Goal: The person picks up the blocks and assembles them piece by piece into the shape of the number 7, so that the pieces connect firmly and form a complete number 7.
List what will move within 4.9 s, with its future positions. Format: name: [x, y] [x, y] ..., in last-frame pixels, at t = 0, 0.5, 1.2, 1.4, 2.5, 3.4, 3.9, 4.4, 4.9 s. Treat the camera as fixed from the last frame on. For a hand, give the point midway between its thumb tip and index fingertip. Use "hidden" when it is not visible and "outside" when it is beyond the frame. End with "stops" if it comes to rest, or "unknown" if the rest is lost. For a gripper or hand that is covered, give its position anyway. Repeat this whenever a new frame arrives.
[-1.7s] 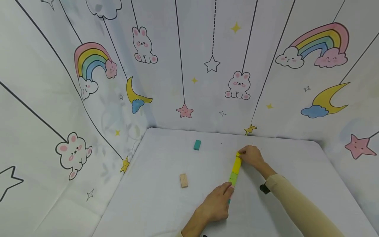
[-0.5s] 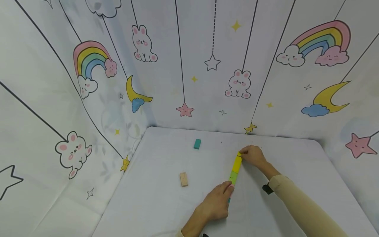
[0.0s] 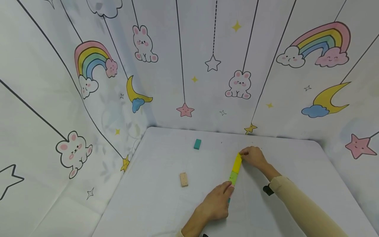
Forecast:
right hand: [243, 155] [243, 155] [242, 155] [242, 155] [242, 155] [231, 150] [221, 148] [214, 145] [205, 145]

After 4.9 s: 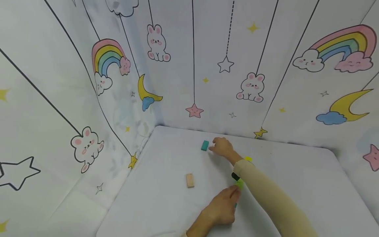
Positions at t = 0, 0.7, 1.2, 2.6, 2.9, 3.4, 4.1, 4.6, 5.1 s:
teal rectangular block: [205, 145] [204, 144] [204, 144] [210, 149] [211, 149] [216, 150] [220, 151] [224, 152] [226, 152]
right hand: [213, 146] [207, 146] [207, 147] [214, 149] [215, 149] [220, 151] [224, 152] [228, 153] [232, 153]

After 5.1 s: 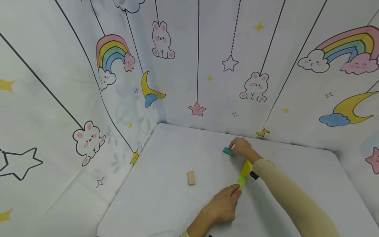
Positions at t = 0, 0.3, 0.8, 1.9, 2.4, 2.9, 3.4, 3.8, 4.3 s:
teal rectangular block: [227, 151] [229, 152] [232, 152] [235, 153] [237, 154] stops
right hand: [233, 152] [234, 153] [236, 153] [240, 154] [243, 155] stops

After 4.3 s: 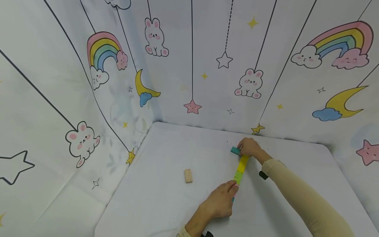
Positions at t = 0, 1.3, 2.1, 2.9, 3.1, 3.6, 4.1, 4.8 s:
right hand: [241, 152] [241, 152] [240, 152] [242, 150] [242, 150] [241, 150] [239, 146] [220, 148]

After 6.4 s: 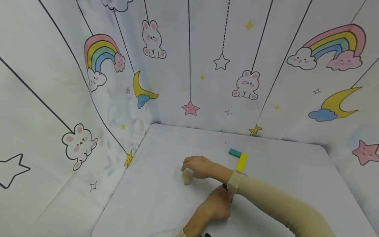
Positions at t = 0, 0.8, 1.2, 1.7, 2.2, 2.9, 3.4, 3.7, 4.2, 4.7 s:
natural wood block: [187, 178] [186, 179] [187, 179] [187, 179] [187, 174] [192, 165] [197, 160] [199, 159] [200, 157] [203, 155]
right hand: [189, 173] [188, 176] [186, 175] [186, 174] [190, 173] [196, 166] [202, 162] [204, 160] [206, 159] [209, 157]

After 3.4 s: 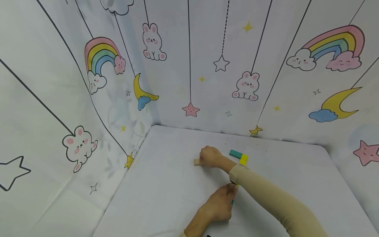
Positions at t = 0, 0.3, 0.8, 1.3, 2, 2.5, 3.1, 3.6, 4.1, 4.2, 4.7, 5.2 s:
natural wood block: [197, 162] [199, 160] [201, 158] [204, 157] [208, 155] [210, 153] [211, 151] [214, 150] [216, 150] [216, 150] [218, 149] [220, 149]
right hand: [203, 163] [205, 162] [206, 160] [210, 158] [213, 157] [215, 156] [217, 154] [220, 152] [221, 152] [222, 152] [224, 152] [226, 152]

